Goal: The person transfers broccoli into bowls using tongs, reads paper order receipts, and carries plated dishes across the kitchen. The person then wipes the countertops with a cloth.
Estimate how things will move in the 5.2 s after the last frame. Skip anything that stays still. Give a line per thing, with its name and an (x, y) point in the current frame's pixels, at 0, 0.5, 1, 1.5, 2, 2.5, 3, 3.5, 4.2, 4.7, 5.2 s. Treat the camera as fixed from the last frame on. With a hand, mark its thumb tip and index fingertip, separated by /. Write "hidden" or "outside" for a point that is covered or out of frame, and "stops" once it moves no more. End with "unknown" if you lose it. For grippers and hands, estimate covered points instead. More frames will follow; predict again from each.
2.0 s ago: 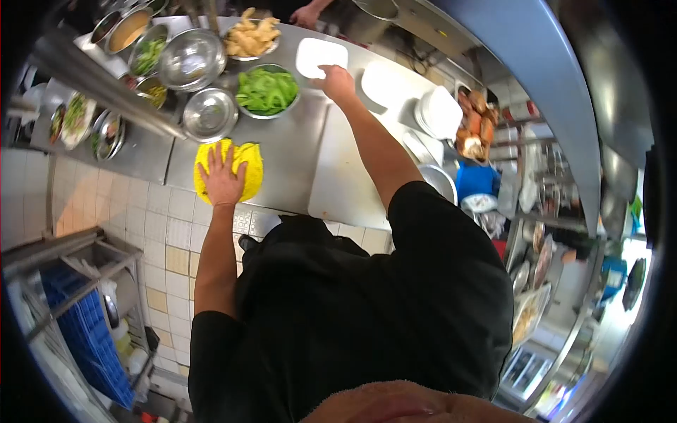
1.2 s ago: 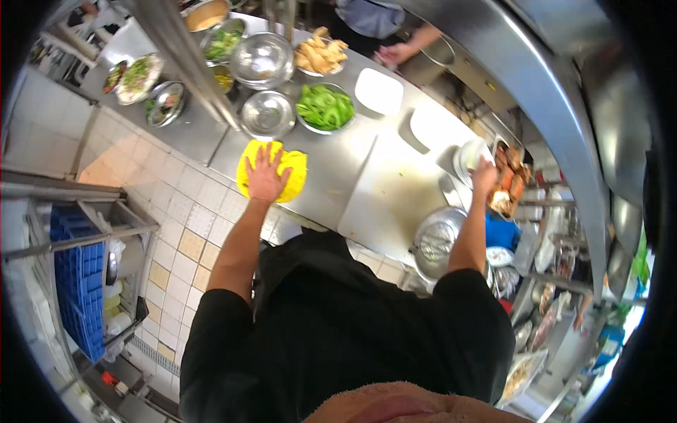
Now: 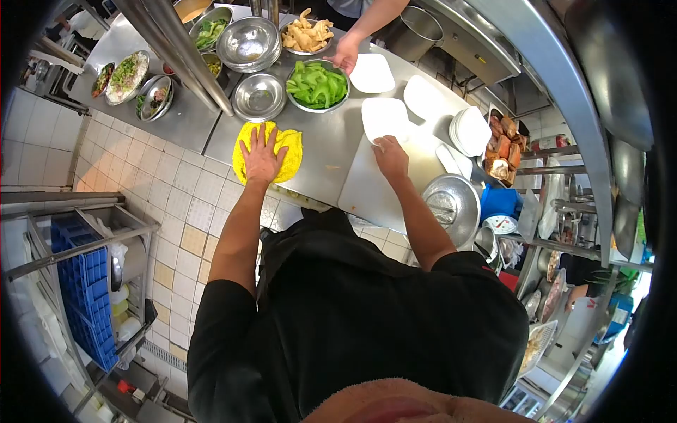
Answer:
yellow cloth: (268, 152) (273, 154) (279, 156) (309, 175) (246, 205) (242, 198) (293, 146) stops
empty white square bowl: (385, 119) (343, 118) (328, 91) (328, 91) (328, 91) (328, 91) (328, 91) (328, 91) hidden hidden hidden
large round plate of white food with green topping: (127, 77) (127, 77) (127, 77) (127, 77) (127, 77) (127, 77) (127, 77) (127, 77) (124, 80) (127, 76) (97, 59)
right hand: (375, 148)/(378, 143) (339, 145)/(340, 144) (386, 104)/(398, 103) (422, 117)/(429, 118) (389, 156)/(392, 151) (243, 194)/(239, 188) (277, 169)/(302, 144) (124, 136)/(129, 139) (121, 101)/(128, 94) (123, 102)/(129, 94) (91, 84)/(96, 78)

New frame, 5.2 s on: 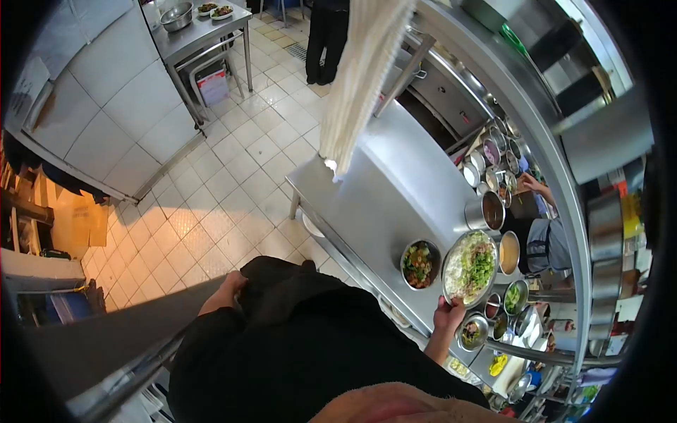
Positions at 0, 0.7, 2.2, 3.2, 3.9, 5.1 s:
large round plate of white food with green topping: (470, 269) (353, 207) (287, 150) (270, 56) (251, 31) (229, 17)
steel colander bowl: (177, 16) (177, 16) (175, 20) (161, 17) stops
white bowl of meat and broccoli: (221, 13) (221, 13) (221, 13) (218, 8) (206, 8) outside
white bowl of meat and broccoli: (207, 8) (207, 8) (207, 8) (207, 8) (202, 0) outside
left hand: (249, 279)/(243, 281) (228, 165)/(229, 167) (174, 28)/(177, 30) (213, 19)/(216, 20) (202, 21)/(205, 21) (202, 39)/(204, 40)
right hand: (454, 299)/(457, 291) (343, 242)/(352, 237) (268, 174)/(276, 178) (261, 85)/(269, 87) (249, 63)/(252, 64) (240, 49)/(242, 50)

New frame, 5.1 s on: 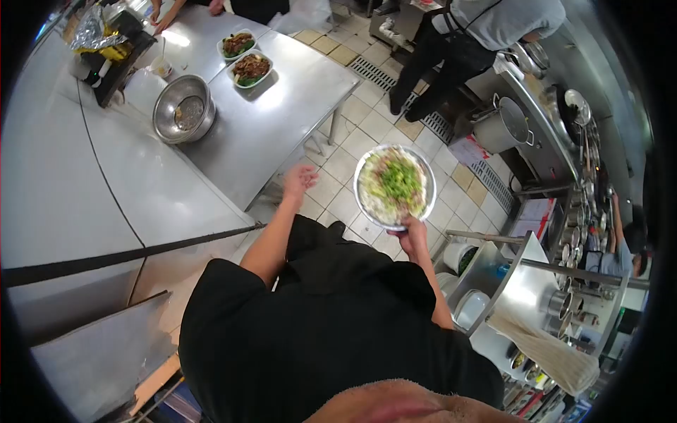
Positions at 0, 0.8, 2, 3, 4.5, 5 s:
large round plate of white food with green topping: (395, 187) (341, 147) (267, 111) stops
white bowl of meat and broccoli: (251, 70) (256, 56) (308, 118) hidden hidden hidden
left hand: (300, 165)/(306, 168) (256, 73)/(251, 69) (419, 271)/(425, 265) (484, 365)/(487, 359) (507, 364)/(505, 361) (495, 364)/(494, 361)
right hand: (404, 219)/(401, 213) (366, 178)/(361, 173) (429, 298)/(424, 293) (434, 391)/(431, 388) (475, 392)/(475, 389) (497, 375)/(494, 372)

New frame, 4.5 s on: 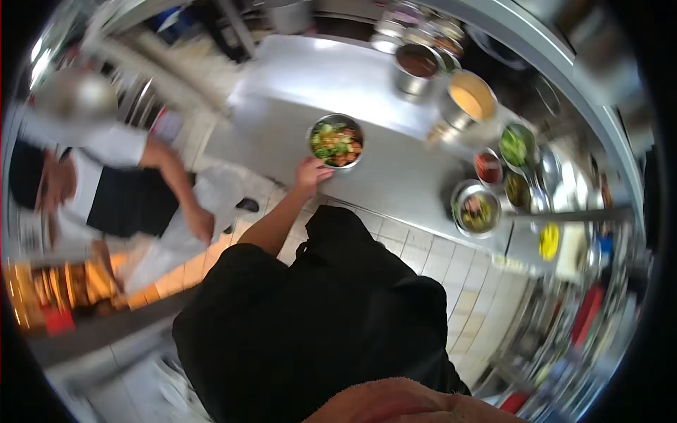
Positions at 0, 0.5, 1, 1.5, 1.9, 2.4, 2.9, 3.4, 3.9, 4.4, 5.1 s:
empty white square bowl: hidden hidden hidden hidden hidden hidden (573, 186) (573, 186) (573, 186) (568, 178) (556, 165)
steel bowl of green and orange vegetables: (336, 142) (311, 148) (266, 121) stops
shallow steel bowl: hidden hidden hidden hidden (548, 171) (548, 171) (548, 171) (551, 158) (544, 169) stops
left hand: (320, 160)/(320, 160) (302, 170)/(303, 169) (264, 139)/(264, 141) (278, 159)/(287, 165) (356, 178)/(360, 184) (452, 221)/(448, 225) (517, 240)/(512, 239) (540, 264)/(537, 263) (544, 269)/(541, 267) (559, 218)/(556, 219) (555, 213)/(554, 213)
right hand: (420, 290)/(421, 287) (427, 242)/(424, 241) (416, 240)/(416, 242) (416, 265)/(415, 268) (435, 260)/(435, 259) (520, 272)/(517, 271) (558, 202)/(559, 197) (562, 182)/(563, 178) (573, 204)/(575, 194) (569, 189)/(568, 189) (584, 198)/(589, 195)

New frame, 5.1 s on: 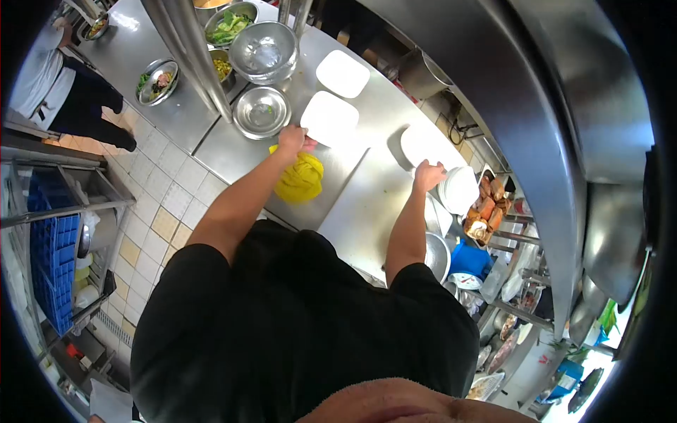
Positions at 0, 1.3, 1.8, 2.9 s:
yellow cloth: (298, 177) (298, 177) (290, 173) (203, 177)
empty white square bowl: (422, 146) (394, 115) (383, 114) (383, 114)
left hand: (307, 131)/(309, 133) (191, 270)/(191, 271) (154, 216)/(154, 217) (139, 211)/(140, 212)
right hand: (425, 157)/(441, 156) (373, 115)/(371, 128) (295, 173)/(306, 173) (194, 179)/(200, 177)

